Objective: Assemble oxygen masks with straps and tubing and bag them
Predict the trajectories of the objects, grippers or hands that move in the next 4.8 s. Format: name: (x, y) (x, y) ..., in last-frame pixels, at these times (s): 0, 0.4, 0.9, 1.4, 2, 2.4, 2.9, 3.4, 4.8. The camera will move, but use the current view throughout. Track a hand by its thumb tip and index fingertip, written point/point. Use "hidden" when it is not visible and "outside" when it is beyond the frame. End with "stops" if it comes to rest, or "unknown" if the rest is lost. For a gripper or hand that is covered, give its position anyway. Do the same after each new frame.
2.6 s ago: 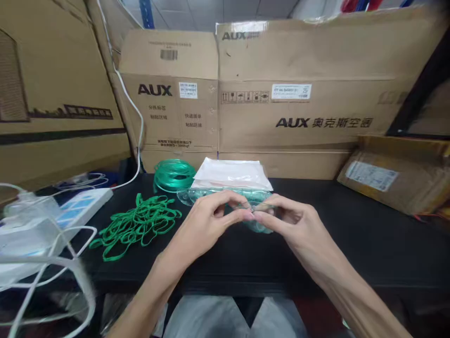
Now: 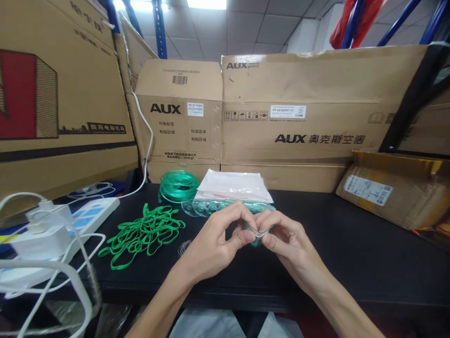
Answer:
clear green oxygen mask: (255, 235) (253, 235) (249, 240) (251, 246) (251, 247) (272, 242) (284, 241) (272, 241) (283, 237)
green elastic strap: hidden hidden hidden (147, 229) (172, 204) (238, 222) (247, 241) (252, 241) (257, 247)
left hand: (260, 231)/(256, 237) (257, 229)/(255, 230) (221, 217)/(218, 221) (146, 235)/(147, 235) (176, 185)/(178, 183) (232, 207)/(234, 207) (239, 234)/(240, 237) (250, 243)/(258, 237) (262, 243)/(267, 246)
right hand: (259, 236)/(260, 238) (256, 227)/(257, 232) (247, 246)/(241, 231) (250, 249)/(242, 237) (250, 249)/(242, 236) (270, 243)/(261, 232) (270, 240)/(263, 244) (260, 247)/(253, 248) (267, 237)/(266, 240)

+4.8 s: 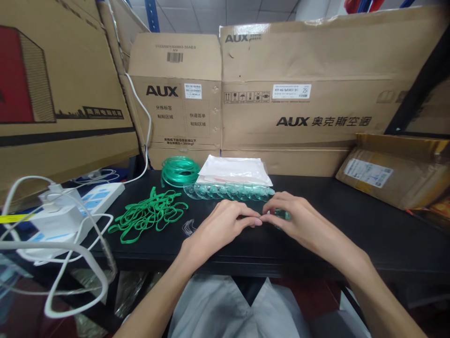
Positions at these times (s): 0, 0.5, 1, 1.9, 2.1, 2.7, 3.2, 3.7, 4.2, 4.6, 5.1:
clear green oxygen mask: (280, 215) (278, 203) (272, 199) (266, 202) (263, 204) (262, 205) (264, 211) (263, 215) (264, 205) (270, 204) (268, 202)
green elastic strap: (255, 224) (250, 219) (244, 225) (243, 229) (241, 231) (242, 232) (249, 227) (254, 223) (249, 229) (243, 222) (245, 221)
left hand: (260, 220)/(265, 223) (258, 212)/(264, 210) (259, 204)/(259, 206) (261, 203)/(262, 209) (262, 203)/(262, 210) (261, 200)/(256, 217) (259, 203)/(261, 219) (259, 207)/(259, 221) (253, 200)/(253, 204) (229, 207)/(229, 213) (233, 223)/(232, 227)
right hand: (264, 215)/(264, 218) (274, 200)/(270, 194) (273, 196)/(270, 189) (268, 198)/(264, 191) (264, 202)/(263, 191) (265, 203)/(266, 207) (273, 197)/(272, 203) (290, 179)/(291, 185) (258, 209)/(262, 197) (264, 209)/(266, 197) (263, 212)/(265, 200)

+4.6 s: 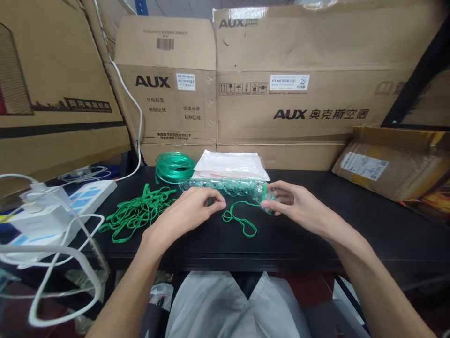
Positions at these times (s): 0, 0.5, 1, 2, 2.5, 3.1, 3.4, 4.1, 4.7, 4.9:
clear green oxygen mask: (267, 199) (264, 197) (260, 193) (255, 196) (254, 197) (255, 195) (259, 197) stops
green elastic strap: (240, 218) (241, 217) (235, 204) (234, 215) (235, 218) (246, 186) (251, 187) (247, 188) (254, 209) (261, 204)
left hand: (225, 203)/(225, 209) (230, 219)/(228, 223) (238, 184)/(236, 188) (245, 179)/(239, 181) (245, 182)/(239, 183) (251, 190)/(247, 189) (253, 195)/(252, 191) (232, 178)/(228, 178) (254, 193)/(259, 192) (258, 204)/(262, 199)
right hand: (260, 204)/(263, 192) (260, 207)/(262, 195) (262, 207)/(261, 185) (251, 214)/(251, 192) (249, 211)/(250, 193) (270, 185)/(252, 181) (266, 185)/(256, 184) (271, 188)/(274, 195) (266, 197)/(268, 202) (268, 194)/(267, 198)

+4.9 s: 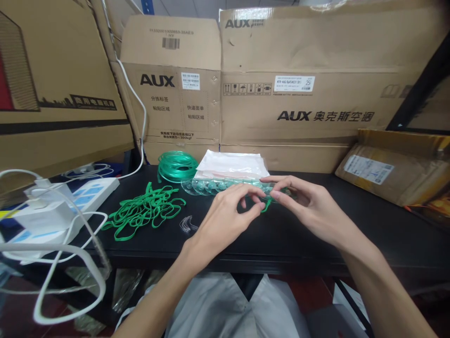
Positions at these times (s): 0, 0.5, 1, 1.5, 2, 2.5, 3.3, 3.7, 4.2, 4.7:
clear green oxygen mask: (266, 198) (263, 201) (270, 207) (269, 216) (258, 189) (262, 187) (263, 190) (269, 190) (287, 197) (277, 207)
green elastic strap: (266, 206) (251, 213) (266, 206) (259, 242) (250, 210) (253, 212) (248, 220) (248, 219) (257, 205) (254, 220)
left hand: (263, 205)/(267, 201) (262, 187)/(267, 201) (269, 200)/(265, 217) (273, 214)/(272, 219) (255, 184)/(261, 186) (258, 193)/(251, 183) (257, 193)/(254, 198) (255, 194)/(253, 198) (233, 211)/(232, 206) (240, 210)/(240, 208)
right hand: (273, 195)/(272, 199) (266, 193)/(262, 197) (291, 175)/(289, 177) (267, 192)/(262, 197) (271, 181)/(275, 176) (257, 195)/(256, 183) (261, 205)/(260, 184) (260, 200)/(260, 183) (275, 209)/(273, 201) (268, 218)/(268, 204)

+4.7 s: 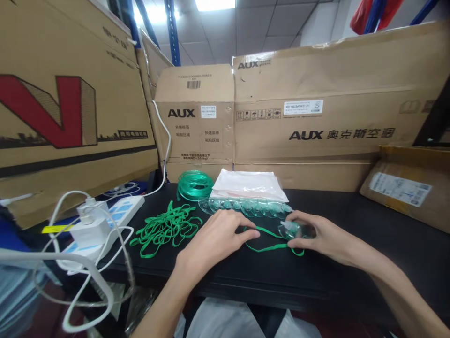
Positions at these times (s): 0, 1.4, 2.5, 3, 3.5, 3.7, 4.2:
clear green oxygen mask: (295, 230) (288, 231) hidden (354, 233) (324, 247) (322, 248) (319, 248)
green elastic strap: (271, 242) (261, 245) hidden (322, 239) (303, 235) (305, 242) (307, 252)
coil of green tubing: hidden (201, 146) (275, 262) (273, 260) (273, 264) (266, 271) (268, 269)
left hand: (257, 232)/(256, 229) (195, 121)/(193, 128) (259, 292)/(263, 261) (236, 233)/(241, 238) (243, 242)/(247, 233) (239, 245)/(247, 238) (245, 244)/(249, 244)
right hand: (287, 242)/(285, 226) (283, 240)/(277, 229) unknown

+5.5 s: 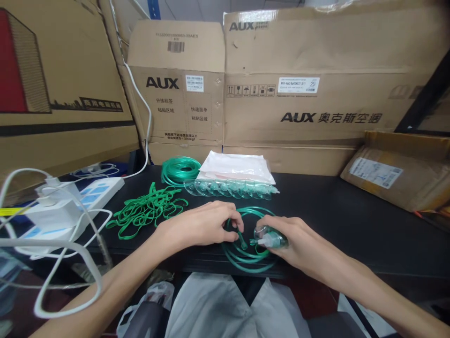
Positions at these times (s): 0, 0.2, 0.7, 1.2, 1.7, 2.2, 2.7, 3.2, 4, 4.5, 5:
clear green oxygen mask: (271, 239) (271, 239) (271, 244) (367, 170) (280, 208) (274, 213) (273, 215) (274, 212) (267, 215) stops
green elastic strap: (260, 250) (260, 249) (256, 255) (348, 223) (285, 243) (283, 247) (280, 251) (279, 249) (261, 252) (267, 254) (265, 254)
coil of green tubing: (249, 240) (247, 241) (246, 242) (246, 228) (243, 222) (242, 225) (242, 225) (245, 226) stops
left hand: (235, 237)/(243, 235) (243, 242)/(240, 240) (235, 233)/(239, 237) (249, 230)/(245, 233) (244, 210)/(251, 209) (249, 210)/(254, 212) (252, 212)/(255, 212) (253, 210)/(255, 211) (250, 207)/(251, 206) (251, 205)/(255, 209) (246, 205)/(250, 212)
right hand: (268, 244)/(256, 239) (268, 246)/(257, 241) (258, 252)/(254, 245) (323, 176)/(337, 165) (266, 219)/(264, 207) (261, 225)/(259, 210) (263, 225)/(259, 208) (264, 219)/(262, 206) (260, 211)/(268, 227) (266, 216)/(275, 228) (259, 217)/(259, 212)

